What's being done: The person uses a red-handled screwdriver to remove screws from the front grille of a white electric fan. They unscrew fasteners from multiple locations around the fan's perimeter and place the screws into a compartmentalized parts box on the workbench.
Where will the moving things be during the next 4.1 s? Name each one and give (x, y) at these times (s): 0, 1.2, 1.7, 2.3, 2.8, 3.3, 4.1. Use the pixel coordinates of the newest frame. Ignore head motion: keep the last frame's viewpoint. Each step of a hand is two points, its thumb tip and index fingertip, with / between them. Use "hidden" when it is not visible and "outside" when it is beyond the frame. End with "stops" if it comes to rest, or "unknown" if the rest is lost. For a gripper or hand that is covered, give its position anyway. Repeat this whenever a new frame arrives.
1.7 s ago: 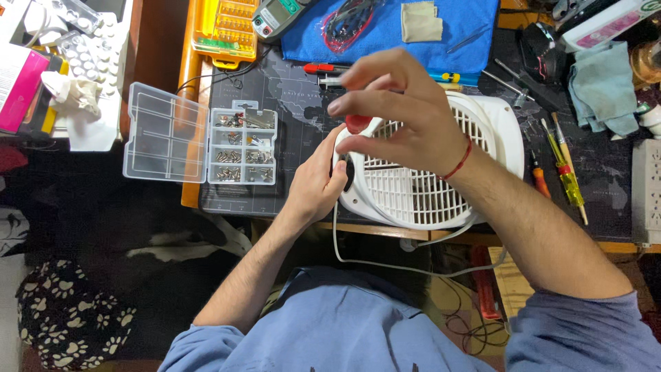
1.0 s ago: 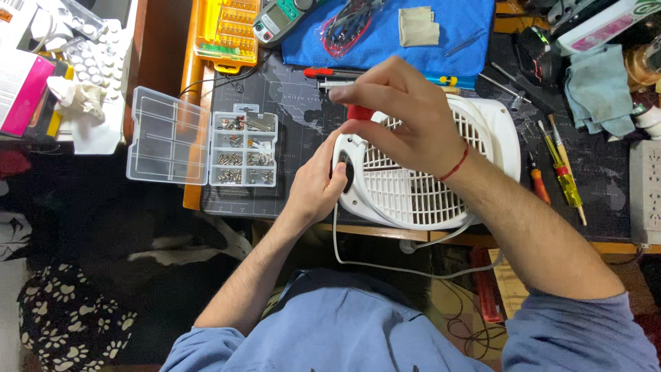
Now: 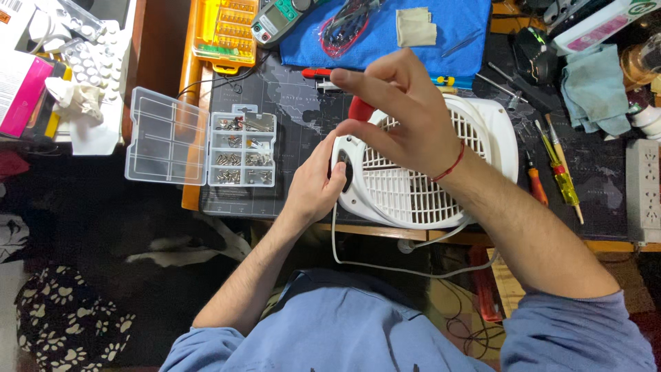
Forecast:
right hand: (340, 126)/(336, 80) (383, 116)/(348, 96) (359, 123)/(363, 99) (379, 117)/(349, 105) (367, 126)/(344, 106) (378, 111)/(352, 99) (353, 122)/(355, 83)

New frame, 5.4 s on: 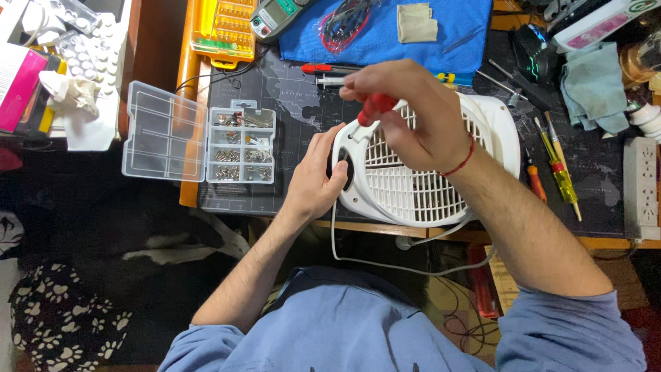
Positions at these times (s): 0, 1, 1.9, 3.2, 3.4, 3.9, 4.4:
right hand: (376, 105)/(363, 81) (379, 118)/(358, 87) (357, 125)/(355, 89) (383, 105)/(368, 73) (388, 105)/(375, 73) (384, 103)/(373, 73) (382, 102)/(371, 73)

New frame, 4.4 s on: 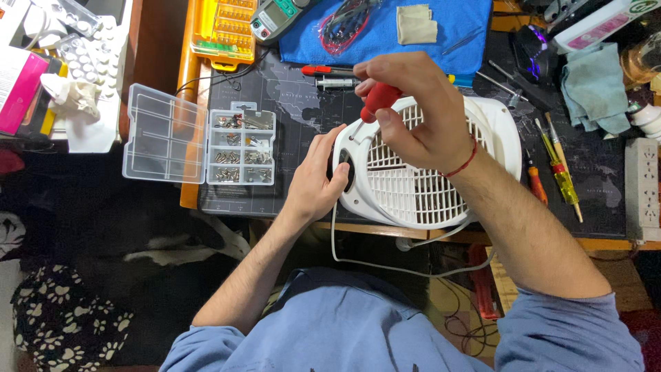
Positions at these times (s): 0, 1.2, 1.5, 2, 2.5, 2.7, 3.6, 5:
red-handled screwdriver: (378, 101) (391, 87) (388, 89) (388, 89) (360, 97) (361, 100) (414, 91) (526, 221)
white electric fan: (427, 162) (426, 162) (426, 162) (426, 162) (426, 162) (426, 162) (426, 162) (400, 147)
small metal screw: hidden (337, 142) (337, 145) (333, 147) (314, 155) (277, 144) (252, 138) hidden
left hand: (345, 162)/(343, 126) (337, 155)/(338, 132) (337, 156)/(339, 143) (329, 153)/(332, 153) (306, 158)/(311, 158) (275, 149)/(273, 147) (246, 142)/(250, 136) (326, 142)/(324, 110)
right hand: (381, 103)/(370, 75) (402, 86)/(412, 34) (399, 89)/(411, 38) (401, 88)/(415, 38) (365, 108)/(389, 57) (365, 112)/(382, 65) (427, 99)/(467, 57) (532, 245)/(564, 200)

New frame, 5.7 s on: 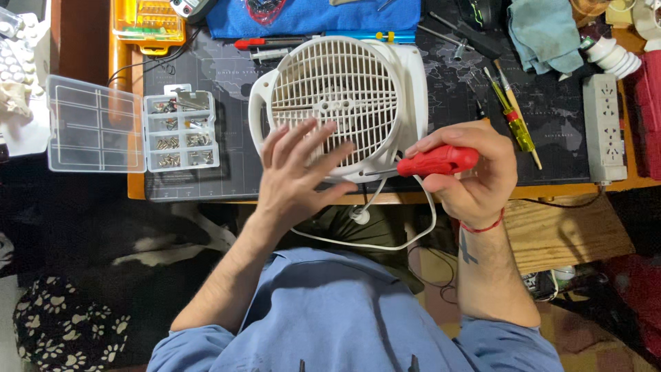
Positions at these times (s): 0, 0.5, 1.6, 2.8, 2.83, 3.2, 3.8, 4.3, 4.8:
red-handled screwdriver: (426, 163) (418, 171) (381, 188) (374, 187) (371, 186) (412, 183) (452, 168) (472, 179) (503, 155)
white electric fan: (337, 110) (336, 114) (340, 113) (335, 111) (335, 110) (334, 109) (340, 113) (344, 125) (335, 112)
left hand: (356, 179)/(346, 141) (359, 178)/(361, 158) (353, 177)/(360, 165) (340, 178)/(347, 167) (340, 178)/(347, 167) (334, 181)/(340, 164) (263, 116)/(265, 93) (258, 127)/(250, 89) (257, 108)/(254, 75)
right hand: (429, 188)/(450, 138) (411, 194)/(425, 148) (361, 198)/(364, 174) (366, 196)/(354, 183) (363, 197)/(353, 183) (399, 203)/(422, 183) (446, 186)/(508, 146) (467, 203)/(531, 162) (501, 169)/(602, 128)

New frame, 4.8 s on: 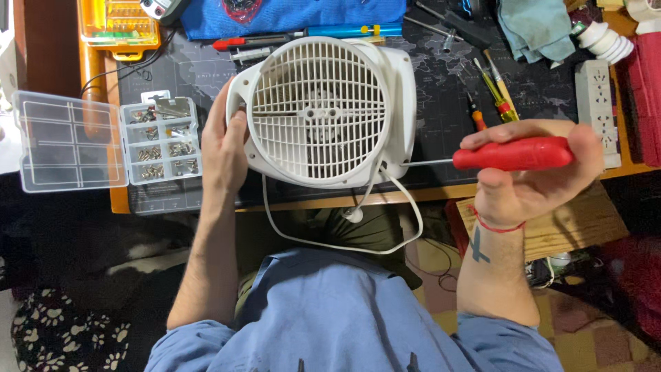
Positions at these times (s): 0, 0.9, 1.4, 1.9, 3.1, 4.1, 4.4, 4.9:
red-handled screwdriver: (494, 157) (513, 159) (513, 163) (461, 155) (437, 164) stops
left hand: (238, 113)/(234, 78) (374, 175)/(377, 125) (380, 143)/(391, 92) (377, 139)/(389, 93) (382, 143)/(397, 105) stops
right hand: (492, 170)/(595, 129) (503, 182)/(610, 147) (507, 179)/(613, 143) (437, 183)/(496, 141) (400, 179)/(450, 145) (412, 174)/(426, 143) (428, 177)/(433, 153) (414, 189)/(431, 158)

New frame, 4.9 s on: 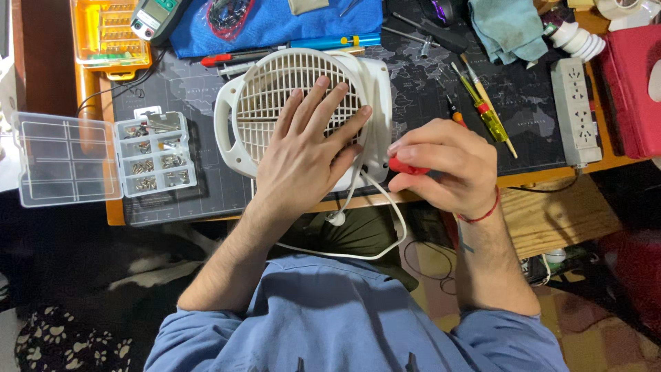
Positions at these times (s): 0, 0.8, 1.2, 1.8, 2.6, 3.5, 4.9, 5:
red-handled screwdriver: (405, 165) (411, 166) (407, 165) (425, 158) (430, 174) (421, 165) (424, 169) (413, 177)
right hand: (387, 186)/(400, 156) (392, 177)/(405, 155) (402, 176)/(398, 162) (442, 166)/(416, 164) (433, 158)/(426, 184) (431, 174)/(415, 158) (427, 176)/(414, 156) (428, 197)/(409, 166)

